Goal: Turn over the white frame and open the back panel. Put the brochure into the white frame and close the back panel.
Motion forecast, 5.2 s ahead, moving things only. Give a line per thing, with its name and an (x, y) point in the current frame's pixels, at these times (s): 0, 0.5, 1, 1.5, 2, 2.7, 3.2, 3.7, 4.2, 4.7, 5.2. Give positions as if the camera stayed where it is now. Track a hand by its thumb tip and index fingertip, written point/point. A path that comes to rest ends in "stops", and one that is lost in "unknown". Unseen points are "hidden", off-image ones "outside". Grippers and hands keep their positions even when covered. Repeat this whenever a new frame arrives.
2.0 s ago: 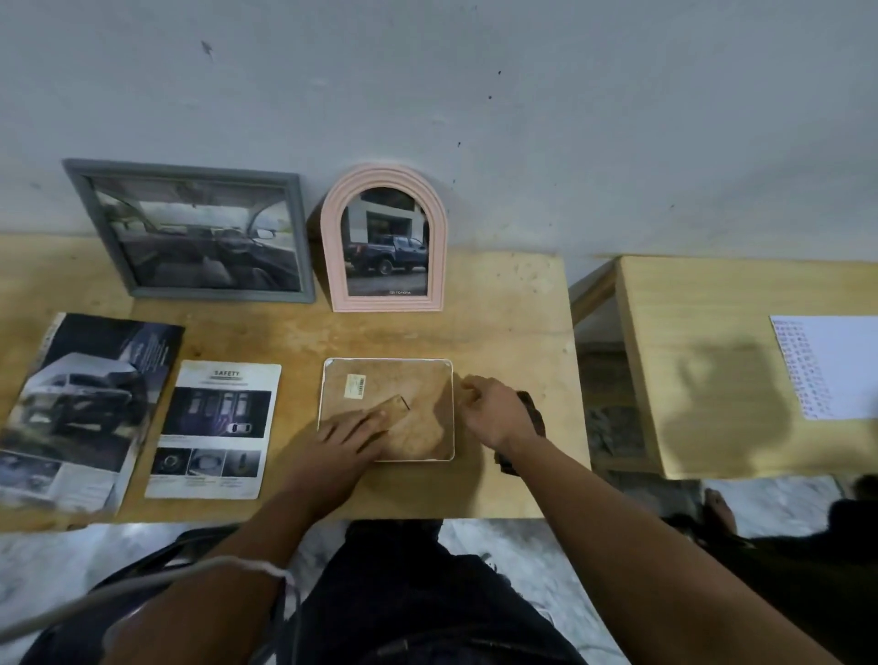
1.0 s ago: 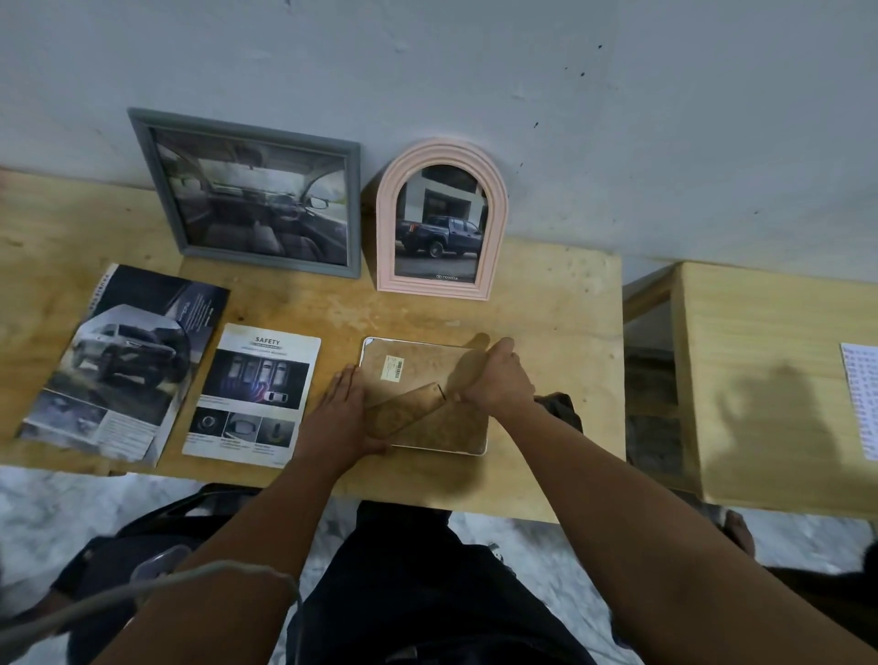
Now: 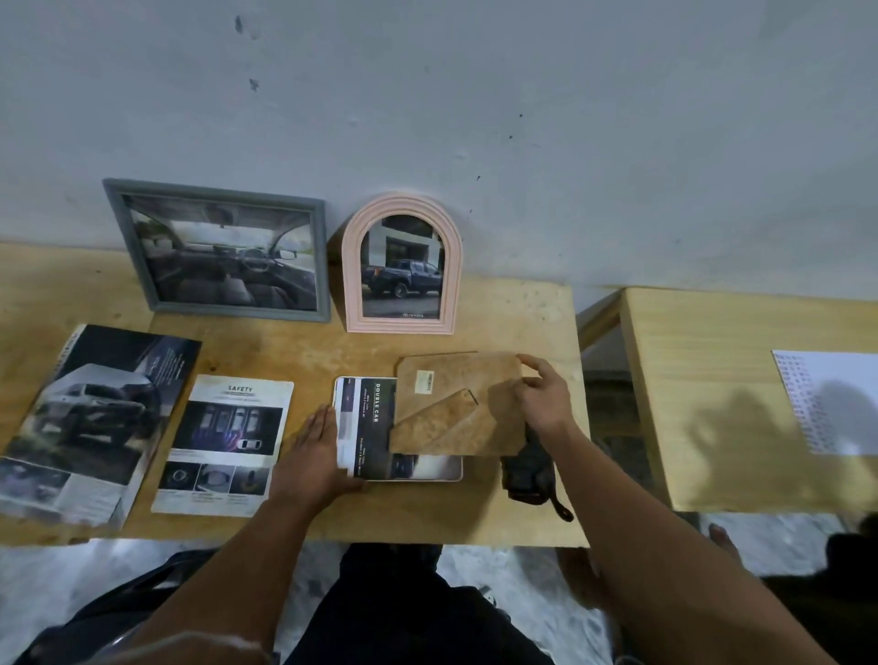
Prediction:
brown back panel: (458, 403) (522, 362) stops
double cab truck brochure: (391, 431) (391, 431) (391, 431) (396, 432) (351, 386) (72, 443) (85, 443) stops
safety brochure with yellow truck: (224, 444) (224, 444) (224, 444) (224, 444) (224, 444) (224, 444) (217, 450) (259, 398) (401, 426) stops
left hand: (372, 480)/(324, 401) (372, 476)/(326, 399) (358, 477)/(326, 405) (363, 479)/(325, 410) (293, 413)/(297, 409) (46, 511)/(35, 510) (103, 502)/(89, 478) (120, 460)/(116, 458) (300, 433)/(300, 410) (323, 444)/(317, 410) (350, 448)/(337, 400)
right hand: (516, 381)/(516, 360) (573, 339)/(586, 327) (432, 441)/(458, 383) (435, 447)/(446, 395) (399, 391)/(419, 330) (134, 402)/(138, 384) (234, 433)/(236, 370) (274, 405)/(297, 385) (407, 441)/(434, 429) (423, 436)/(451, 418) (511, 383)/(529, 376)

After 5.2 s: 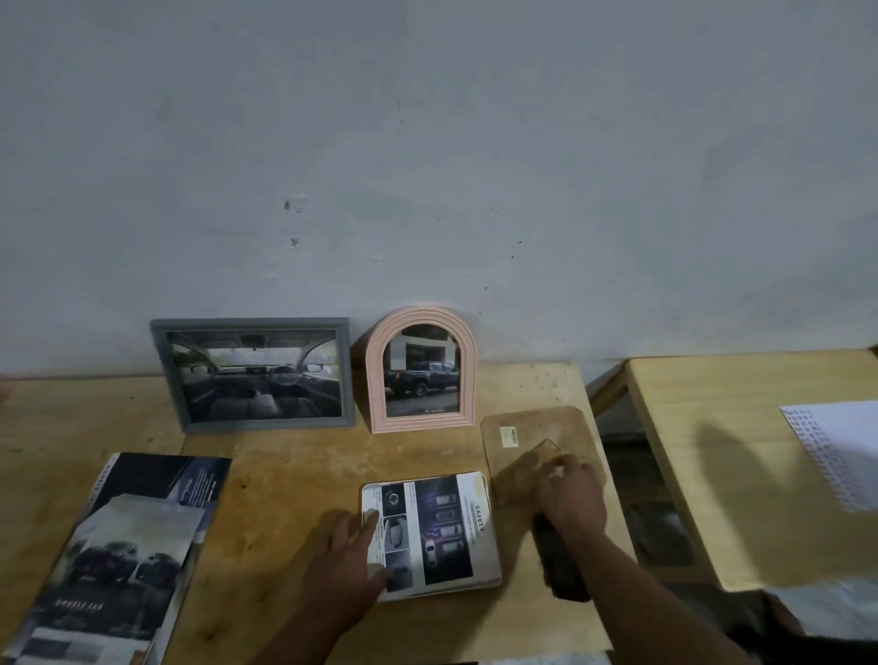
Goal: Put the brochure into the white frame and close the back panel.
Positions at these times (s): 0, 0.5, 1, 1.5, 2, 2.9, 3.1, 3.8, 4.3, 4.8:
brown back panel: (543, 457) (543, 457) (543, 457) (543, 457) (542, 454) (439, 520) (428, 528) (426, 536) stops
left hand: (389, 562)/(370, 509) (470, 594)/(475, 534) (453, 569)/(452, 523) (395, 539)/(383, 529) (387, 549)/(378, 524) (366, 564)/(371, 530) (370, 568)/(371, 530) (377, 564)/(370, 523) (398, 604)/(393, 489) (397, 607)/(396, 494)
right hand: (539, 474)/(554, 464) (548, 462)/(597, 444) (539, 465)/(598, 445) (544, 460)/(596, 452) (554, 468)/(601, 457) (492, 520)/(500, 486) (476, 539)/(488, 493) (472, 559)/(480, 487) (465, 576)/(451, 497) (476, 577)/(447, 498)

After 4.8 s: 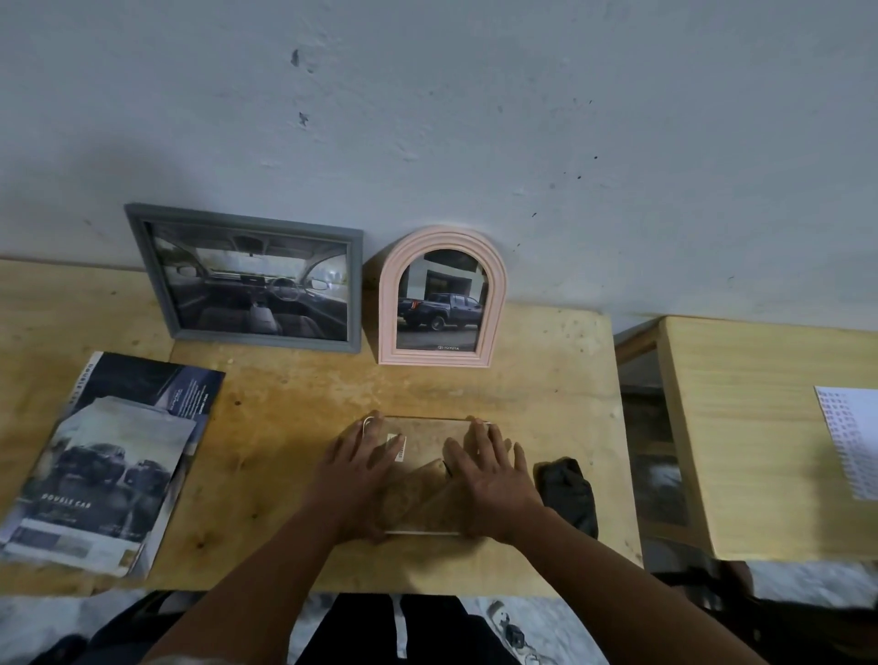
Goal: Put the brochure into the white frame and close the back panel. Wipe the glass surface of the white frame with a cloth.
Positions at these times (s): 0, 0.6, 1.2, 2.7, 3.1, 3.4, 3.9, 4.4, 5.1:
white picture frame: (424, 476) (424, 476) (424, 476) (433, 469) (433, 427) (433, 464) stops
safety brochure with yellow truck: hidden hidden hidden hidden (433, 430) (432, 463) stops
black cloth: (567, 496) (567, 496) (567, 496) (567, 496) (564, 503) (558, 505) (559, 487) (473, 464) (414, 451)
left hand: (391, 540)/(399, 431) (387, 559)/(394, 446) (397, 522)/(395, 447) (396, 539)/(403, 471) (406, 453)/(404, 454) (411, 488)/(403, 491) (419, 504)/(420, 510) (423, 544)/(375, 463) (421, 548)/(384, 451)
right hand: (473, 520)/(452, 440) (469, 517)/(453, 442) (477, 508)/(454, 444) (492, 478)/(492, 475) (560, 486)/(594, 480) (562, 522)/(573, 510) (571, 524)/(559, 492) (482, 455)/(472, 461) (414, 473)/(420, 462)

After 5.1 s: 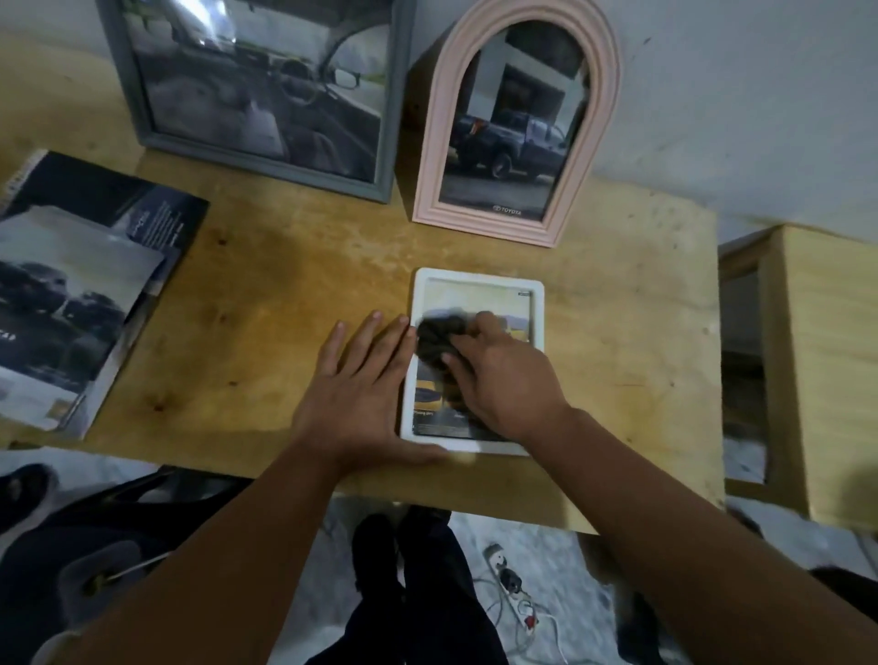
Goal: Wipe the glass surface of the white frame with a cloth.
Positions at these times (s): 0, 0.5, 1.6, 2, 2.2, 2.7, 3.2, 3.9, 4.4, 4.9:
black cloth: (444, 340) (447, 292) (481, 317) (493, 287) (462, 355) (461, 338) (503, 323) (488, 352) (486, 369) (483, 391)
right hand: (448, 356)/(455, 348) (457, 303)/(457, 288) (486, 337)/(486, 328) (509, 304)/(502, 298) (477, 374)/(477, 372) (479, 362)/(479, 359) (519, 344)/(527, 348) (510, 370)/(512, 369) (505, 396)/(509, 396) (514, 407)/(510, 386)

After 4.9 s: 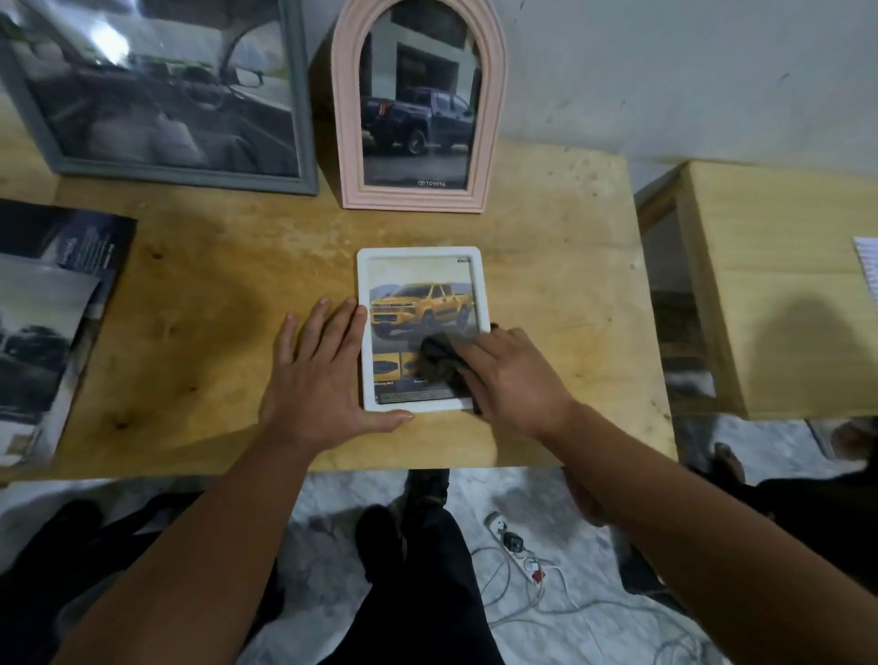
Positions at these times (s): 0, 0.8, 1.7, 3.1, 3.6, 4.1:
black cloth: (440, 358) (404, 371) (384, 357) (393, 385) (462, 344) (576, 364)
left hand: (412, 416)/(358, 311) (409, 413)/(356, 309) (409, 412)/(357, 312) (406, 416)/(356, 315) (408, 419)/(357, 320) (427, 375)/(358, 295)
right hand: (466, 363)/(461, 346) (426, 383)/(425, 372) (402, 388)/(404, 375) (413, 409)/(422, 396) (486, 320)/(468, 327) (579, 396)/(613, 331)

